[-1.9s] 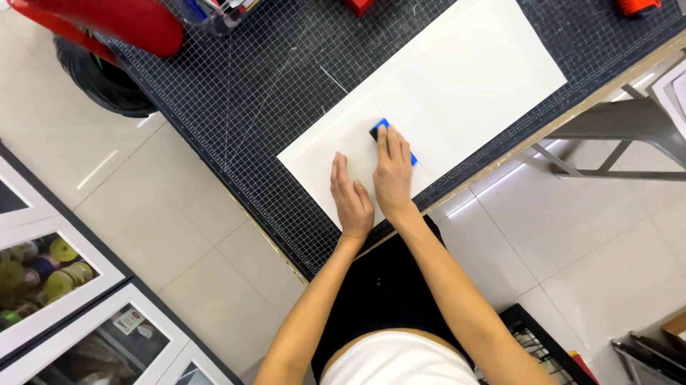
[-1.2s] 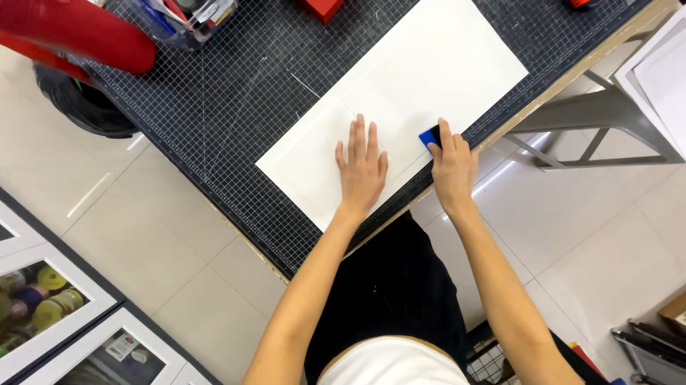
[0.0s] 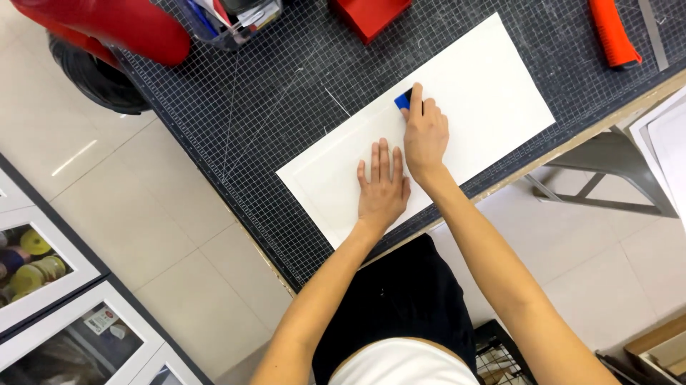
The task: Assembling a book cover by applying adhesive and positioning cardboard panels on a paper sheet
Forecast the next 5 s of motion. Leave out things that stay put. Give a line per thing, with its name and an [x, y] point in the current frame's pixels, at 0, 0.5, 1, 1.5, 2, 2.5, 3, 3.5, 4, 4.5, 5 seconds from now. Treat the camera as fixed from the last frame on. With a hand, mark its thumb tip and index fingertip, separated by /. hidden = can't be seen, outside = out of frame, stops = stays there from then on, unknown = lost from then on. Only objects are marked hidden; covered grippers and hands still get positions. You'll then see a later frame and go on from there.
blue and black squeegee: [406, 102] [471, 160] [437, 187] [406, 131] [447, 172] [434, 176] [446, 125] [487, 34] [487, 29] [452, 100] [415, 161]
left hand: [407, 179]/[398, 149] [407, 183]/[397, 154] [407, 185]/[396, 156] [398, 178]/[384, 151] [393, 177]/[386, 150] [395, 172]/[388, 146] [395, 173]/[389, 146] [396, 175]/[391, 147] [394, 177]/[390, 150] [391, 176]/[386, 151] [377, 180]/[369, 153]
right hand: [403, 107]/[418, 85] [470, 173]/[466, 157] [433, 201]/[432, 180] [396, 145]/[401, 121] [443, 170]/[451, 151] [435, 172]/[429, 166] [457, 134]/[450, 122] [472, 42]/[491, 16] [469, 44]/[489, 14] [461, 110]/[469, 86] [442, 170]/[445, 154]

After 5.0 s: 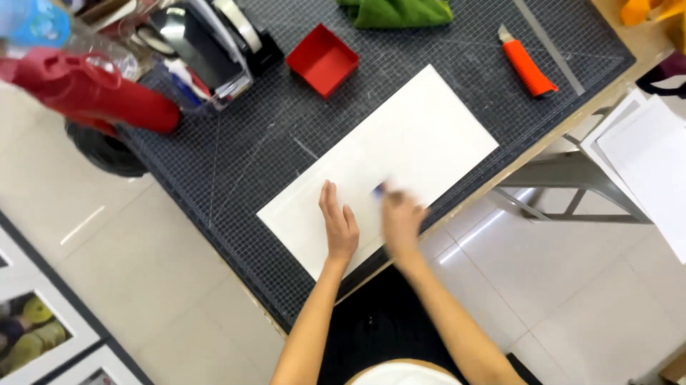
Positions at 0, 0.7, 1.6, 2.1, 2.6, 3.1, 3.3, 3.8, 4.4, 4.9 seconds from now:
blue and black squeegee: [381, 190] [354, 195] [332, 262] [335, 242] [352, 136] [378, 160] [309, 241] [352, 222] [485, 93] [485, 93]
white paper-covered book cover: [377, 174] [377, 174] [377, 174] [377, 174] [377, 174] [377, 174] [377, 174] [377, 174] [365, 177] [451, 185]
left hand: [344, 209]/[334, 185] [325, 226]/[307, 209] [343, 292]/[345, 279] [342, 290]/[343, 280] [336, 292]/[340, 277] [343, 290]/[345, 277] [348, 290]/[350, 284] [344, 288]/[347, 272] [367, 281]/[353, 251] unknown
right hand: [405, 196]/[405, 181] [362, 197]/[345, 191] [331, 257]/[313, 257] [342, 237]/[331, 236] [345, 152]/[347, 141] [368, 172]/[370, 152] [317, 240]/[306, 226] [362, 230]/[351, 214] [442, 116]/[450, 81] [478, 215]/[465, 209]

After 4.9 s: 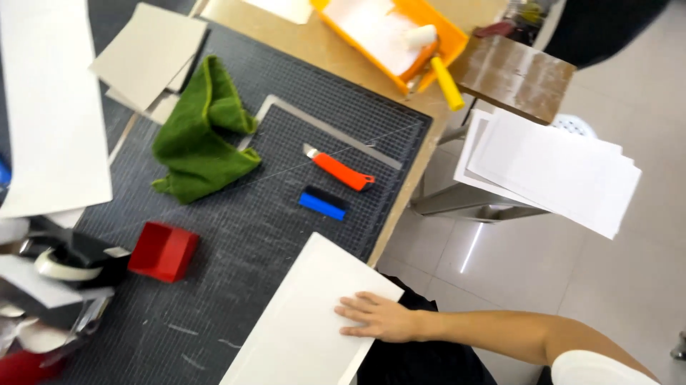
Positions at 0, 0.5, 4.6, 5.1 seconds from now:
white paper-covered book cover: [305, 326] [470, 365] hidden hidden
right hand: [360, 325]/[341, 331] [536, 342]/[525, 339] outside outside

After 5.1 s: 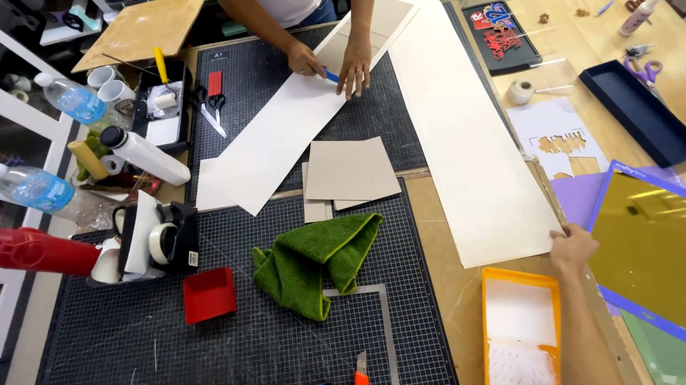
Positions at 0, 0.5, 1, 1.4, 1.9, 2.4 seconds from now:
right hand: [555, 230]/[560, 225] [550, 209]/[554, 208] [527, 234]/[540, 217] [472, 246]/[469, 233] [476, 246]/[471, 233] [486, 244]/[485, 247]

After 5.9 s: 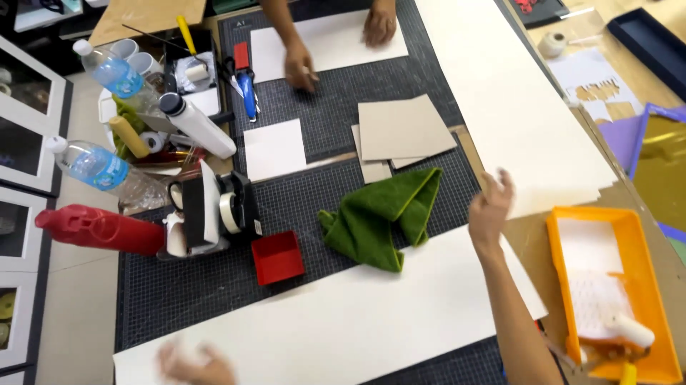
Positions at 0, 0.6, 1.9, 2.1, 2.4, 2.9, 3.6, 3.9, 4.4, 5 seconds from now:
square grey cardboard panel: hidden [419, 140] [412, 129] [412, 129] [412, 129] [412, 129] [413, 132] [425, 137] [428, 141] [421, 140]
narrow grey cardboard spine strip: hidden hidden hidden hidden hidden [355, 153] [355, 153] [355, 153] [357, 149] [390, 150]
left hand: [222, 315]/[209, 307] [382, 180]/[378, 165] [394, 184]/[399, 182] [394, 184]/[399, 182] [394, 184]/[399, 178] [395, 186]/[391, 161] [394, 186]/[389, 163] [394, 186]/[399, 166] [367, 171]/[358, 158] [414, 174]/[391, 162]
right hand: [478, 194]/[480, 174] [424, 155]/[443, 136] [463, 147]/[464, 140] [463, 147]/[464, 141] [462, 147]/[464, 140] [453, 149]/[456, 138] [447, 148]/[451, 145] [455, 151]/[475, 144] [461, 161]/[473, 151] [453, 154]/[465, 151]

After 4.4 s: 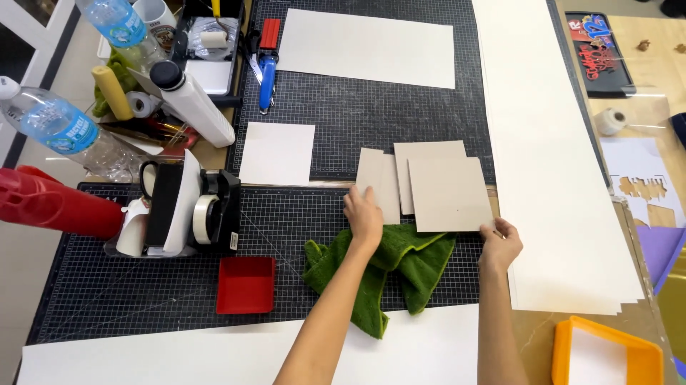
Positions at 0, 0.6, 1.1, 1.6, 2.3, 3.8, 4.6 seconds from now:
square grey cardboard panel: [450, 194] [443, 191] [444, 189] [441, 183] [369, 309] outside outside
square grey cardboard panel: hidden hidden hidden [469, 176] [443, 318] [371, 346] [371, 346]
narrow grey cardboard spine strip: [370, 180] [409, 199] [400, 206] [387, 202] [314, 315] [214, 372] [423, 346]
left hand: [374, 208]/[369, 190] [429, 238]/[405, 212] [425, 242]/[400, 216] [412, 236]/[397, 214] [322, 356]/[315, 308] outside outside
right hand: [480, 227]/[496, 219] [474, 217]/[487, 216] [474, 219]/[494, 211] [459, 219]/[468, 209] [422, 352]/[432, 347] outside/[226, 366] [444, 318]/[436, 333]

